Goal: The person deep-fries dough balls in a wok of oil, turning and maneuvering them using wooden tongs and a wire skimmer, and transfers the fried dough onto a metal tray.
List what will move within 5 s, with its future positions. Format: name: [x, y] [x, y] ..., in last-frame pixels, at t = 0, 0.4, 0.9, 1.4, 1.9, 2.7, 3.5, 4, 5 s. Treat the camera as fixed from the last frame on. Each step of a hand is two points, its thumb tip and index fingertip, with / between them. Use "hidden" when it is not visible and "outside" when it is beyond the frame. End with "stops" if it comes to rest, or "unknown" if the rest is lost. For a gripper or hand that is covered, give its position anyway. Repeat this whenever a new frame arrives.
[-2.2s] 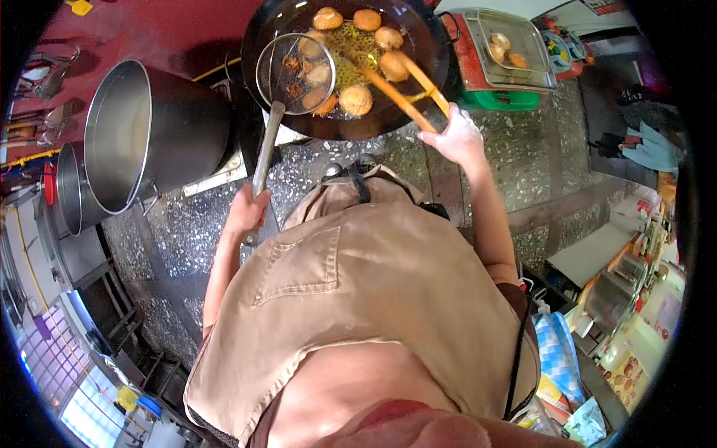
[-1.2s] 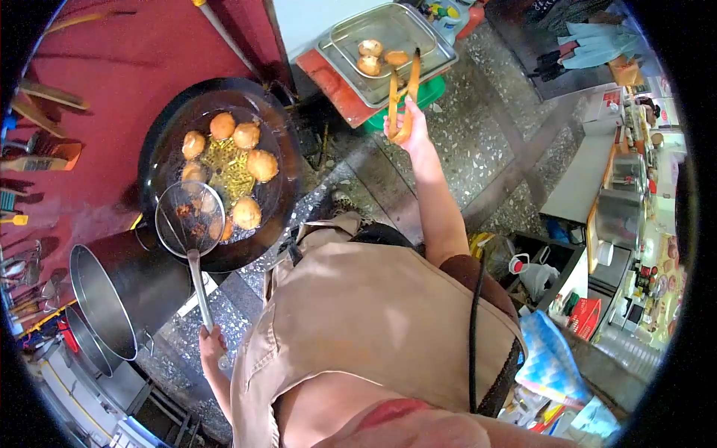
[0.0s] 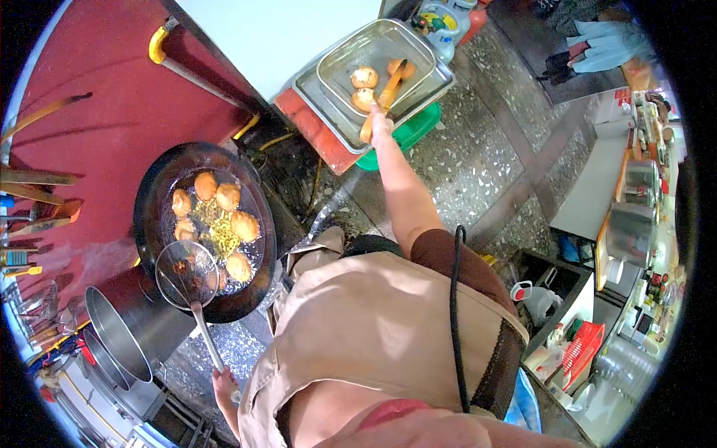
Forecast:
wooden tongs: [384, 101] [399, 94] [389, 84] [388, 85] [371, 100] [229, 284] [227, 267] [223, 275] [232, 289]
golden fried dough ball: [401, 69] [399, 58] [388, 55] [382, 56] [340, 54] [196, 288] [201, 278] [193, 292] [193, 299]
left hand: [225, 365]/[225, 368] [227, 368]/[226, 370] [228, 368]/[230, 371] [232, 368]/[232, 372] [238, 367]/[240, 373] [224, 366]/[226, 371] [225, 363]/[226, 367] [227, 365]/[229, 368] [230, 366]/[232, 370]
right hand: [371, 102]/[377, 115] [389, 96]/[390, 107] [381, 86]/[384, 95] [376, 88]/[379, 94] [376, 114]/[374, 117] [241, 299]/[253, 280] [261, 270]/[240, 251] [255, 287]/[239, 257] [247, 301]/[260, 290]

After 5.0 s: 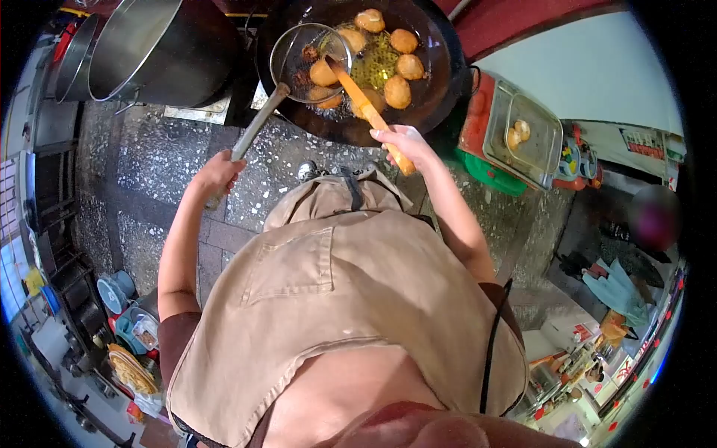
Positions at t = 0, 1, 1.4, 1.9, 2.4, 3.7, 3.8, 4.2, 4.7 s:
wire skimmer with metal handle: [282, 90] [267, 71] [245, 44] [267, 63] [271, 63] [274, 77] [274, 75] [277, 71] [281, 59]
wooden tongs: [367, 111] [368, 105] [325, 92] [318, 114] [362, 122] [363, 122] [364, 122] [361, 126] [338, 139]
golden fried dough ball: [324, 72] [337, 65] [321, 86] [329, 91] [336, 96] [336, 101] [334, 102] [337, 102] [335, 119]
left hand: [245, 162]/[237, 167] [249, 157]/[244, 164] [228, 136]/[222, 139] [222, 136]/[216, 137] [224, 135]/[216, 132] [234, 140]/[222, 145] [234, 139]/[221, 144] [224, 130]/[212, 133] [216, 76]/[198, 77]
right hand: [374, 133]/[381, 140] [373, 136]/[387, 124] [323, 125]/[354, 104] [316, 148]/[350, 127] [372, 162]/[399, 130] [378, 158]/[400, 129] [377, 160]/[401, 132] [370, 163]/[395, 139] [325, 172]/[335, 166]

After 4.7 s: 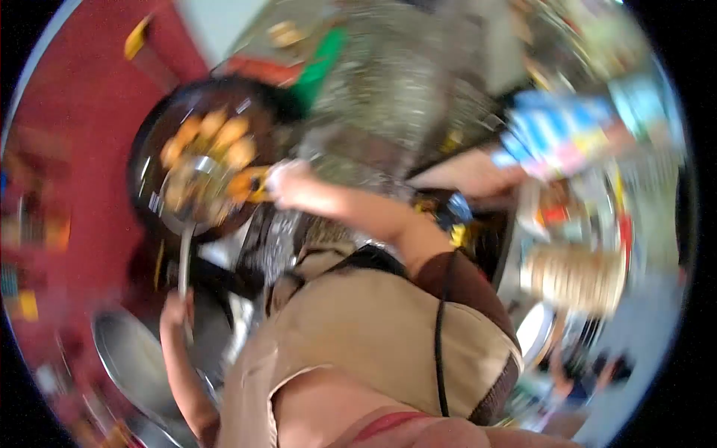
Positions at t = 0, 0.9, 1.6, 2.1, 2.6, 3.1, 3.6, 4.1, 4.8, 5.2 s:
wooden tongs: [258, 185] [257, 203] [257, 200] [261, 194] [262, 197] [248, 195] [243, 197] [248, 195] stops
golden fried dough ball: [240, 186] [237, 196] [237, 196] [237, 190] [238, 192] [237, 191] [221, 198] stops
left hand: [191, 289]/[188, 306] [162, 269]/[161, 276] [165, 265]/[162, 271] [167, 266]/[164, 272] [170, 265]/[167, 272] [167, 273]/[160, 287] [172, 280]/[166, 288] stops
right hand: [285, 199]/[283, 190] [251, 219]/[253, 206] [253, 220]/[256, 205] [252, 209]/[257, 196] [253, 206]/[257, 198] [253, 209]/[262, 207] [265, 217]/[268, 189] [272, 217]/[275, 187] stops

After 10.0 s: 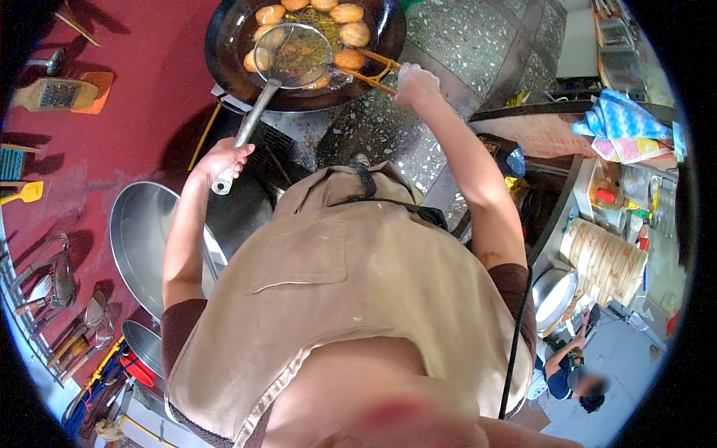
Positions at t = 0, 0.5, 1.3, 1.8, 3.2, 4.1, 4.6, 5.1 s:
wire skimmer with metal handle: [273, 84] [272, 85] [273, 84] [272, 84] [274, 83] [217, 64] [208, 84] [206, 82]
wooden tongs: [377, 70] [377, 70] [375, 70] [374, 72] hidden [375, 74] [358, 84] [346, 70]
golden fried dough ball: [348, 59] [348, 60] [346, 60] [345, 62] hidden [323, 60] stops
golden fried dough ball: [315, 78] [315, 78] [315, 78] [315, 78] [315, 78] [315, 78] [315, 78] [300, 52]
left hand: [255, 146]/[242, 150] [254, 146]/[243, 150] [257, 146]/[244, 151] [257, 147]/[245, 151] [259, 152]/[248, 155] [240, 148]/[237, 151] [242, 161]/[241, 164] [243, 160]/[243, 163]

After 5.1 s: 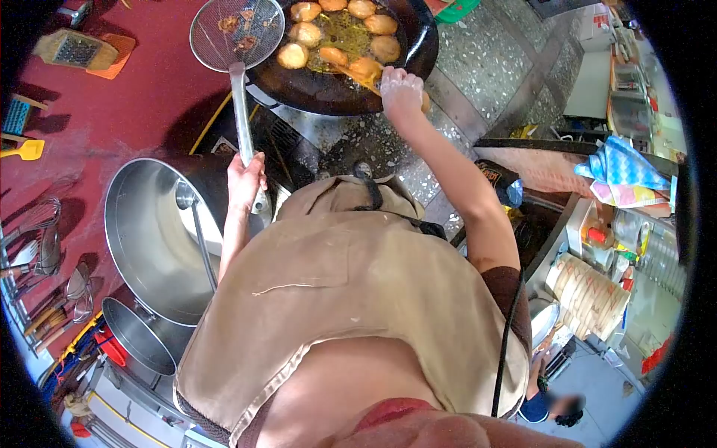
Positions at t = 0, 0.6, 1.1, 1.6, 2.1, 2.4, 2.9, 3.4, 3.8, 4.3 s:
wire skimmer with metal handle: [236, 68] [231, 69] [233, 75] [250, 65] [268, 76] [288, 78] [303, 87] [312, 87] [319, 93] [322, 91]
wooden tongs: [375, 82] [378, 62] [402, 79] [368, 95] [386, 94] [358, 98] [380, 94] [386, 91] [334, 94] [343, 98]
golden fried dough ball: [365, 69] [365, 69] [365, 69] [332, 75] [326, 47] [302, 44] [316, 52] [325, 53] [335, 56] [340, 58]
golden fried dough ball: [333, 56] [333, 37] [339, 45] [339, 45] hidden hidden hidden hidden hidden hidden
left hand: [262, 155]/[260, 158] [260, 152]/[259, 156] [259, 155]/[257, 160] [271, 152]/[268, 156] [280, 161]/[276, 164] [298, 163]/[294, 165] [309, 165]/[303, 169] [315, 165]/[308, 170] [322, 166]/[315, 172] [321, 167]/[316, 172]
right hand: [391, 86]/[395, 76] [393, 71]/[395, 58] [415, 119]/[444, 89] [388, 119]/[399, 96] [404, 115]/[400, 120] [388, 107]/[365, 130] [382, 134]/[405, 115] [384, 134]/[421, 108] [314, 118]/[360, 97] [385, 81]/[415, 58]

